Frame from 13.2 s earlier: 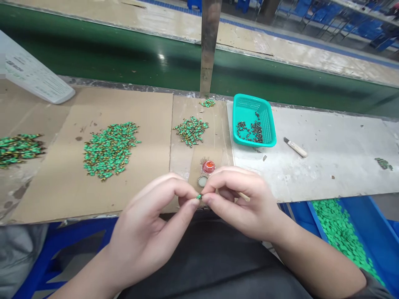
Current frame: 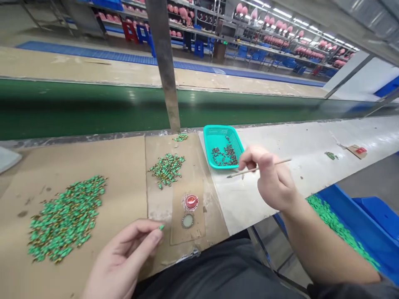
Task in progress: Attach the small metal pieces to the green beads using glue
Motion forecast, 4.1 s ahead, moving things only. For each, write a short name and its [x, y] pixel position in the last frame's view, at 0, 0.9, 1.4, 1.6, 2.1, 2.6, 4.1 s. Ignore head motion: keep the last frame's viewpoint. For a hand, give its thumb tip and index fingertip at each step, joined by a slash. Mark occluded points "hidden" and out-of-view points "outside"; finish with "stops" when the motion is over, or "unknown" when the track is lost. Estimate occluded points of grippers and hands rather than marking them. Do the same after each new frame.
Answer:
thin wooden glue brush: [259, 169] [220, 185] [218, 188] [220, 187] [225, 194] [232, 209] [239, 211]
small green bead: hidden [163, 224] [167, 228] [168, 228] [177, 231] [178, 246] [181, 252]
right hand: [260, 151]/[235, 175] [214, 183]/[219, 190] [212, 185]/[216, 190] [213, 186]/[216, 190] [218, 196]/[217, 199] [208, 228]/[213, 222] [207, 236]/[213, 231]

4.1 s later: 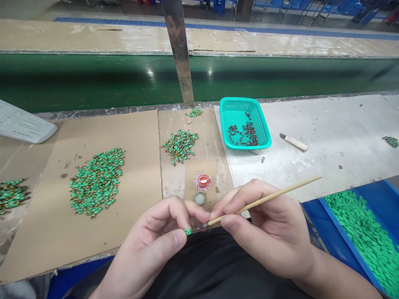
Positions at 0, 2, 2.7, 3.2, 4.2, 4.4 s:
thin wooden glue brush: [259, 203] [255, 121] [258, 203] [251, 229] [250, 222] [248, 225]
small green bead: [188, 232] hidden [196, 222] [202, 226] stops
small dark metal piece: hidden hidden [220, 206] [207, 228] [206, 222] [205, 225]
right hand: [216, 223]/[224, 221] [235, 129]/[235, 130] [214, 213]/[220, 212] [208, 227]/[209, 236] [205, 226]/[207, 233] [204, 230]/[206, 237]

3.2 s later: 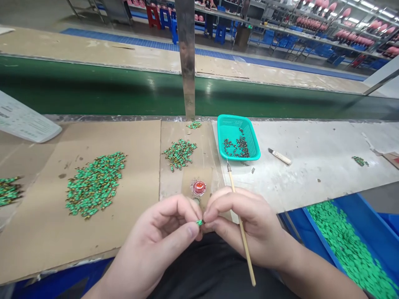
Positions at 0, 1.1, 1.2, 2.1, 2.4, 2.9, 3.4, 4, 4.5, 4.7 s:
thin wooden glue brush: [241, 223] [240, 218] [238, 220] [236, 224] [236, 226] [235, 227] [244, 217] [249, 218] [273, 214] [271, 210]
left hand: [202, 220]/[195, 236] [204, 217]/[195, 235] [205, 218]/[195, 236] [198, 225]/[194, 240] [196, 225]/[192, 241] [196, 225]/[193, 241] [191, 221]/[199, 226] [168, 168]/[172, 172] [126, 157]/[121, 153] [128, 168]/[124, 165]
right hand: [205, 222]/[206, 228] [202, 221]/[203, 226] [201, 224]/[203, 230] [206, 225]/[202, 237] [207, 225]/[201, 236] [207, 227]/[201, 238] [210, 221]/[208, 218] [223, 213]/[218, 216] [268, 199]/[234, 202] [255, 191]/[233, 200]

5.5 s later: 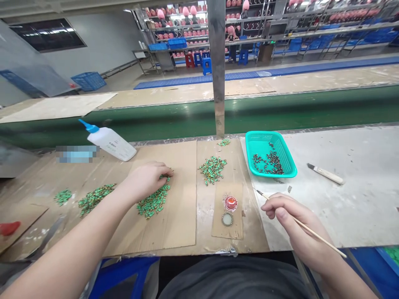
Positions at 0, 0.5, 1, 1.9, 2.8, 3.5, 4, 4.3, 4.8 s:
thin wooden glue brush: [300, 223] [296, 220] [267, 225] [274, 189] [257, 192] [268, 215] [272, 219] [278, 223] [278, 223]
small green bead: hidden [173, 176] [221, 229] [215, 218] [217, 219] [222, 233] [223, 237] [223, 241] [222, 245]
left hand: [174, 178]/[170, 177] [173, 178]/[170, 187] [223, 225]/[214, 242] [215, 220]/[210, 222] [216, 216]/[214, 228] [223, 228]/[217, 240] [223, 231]/[217, 243] [225, 235]/[218, 247] [224, 238]/[218, 250]
right hand: [272, 205]/[263, 213] [264, 204]/[259, 207] [236, 225]/[232, 223] [254, 192]/[249, 194] [247, 191]/[252, 194] [249, 223]/[254, 221] [247, 229]/[251, 225] [247, 236]/[251, 232] [248, 237]/[252, 234]

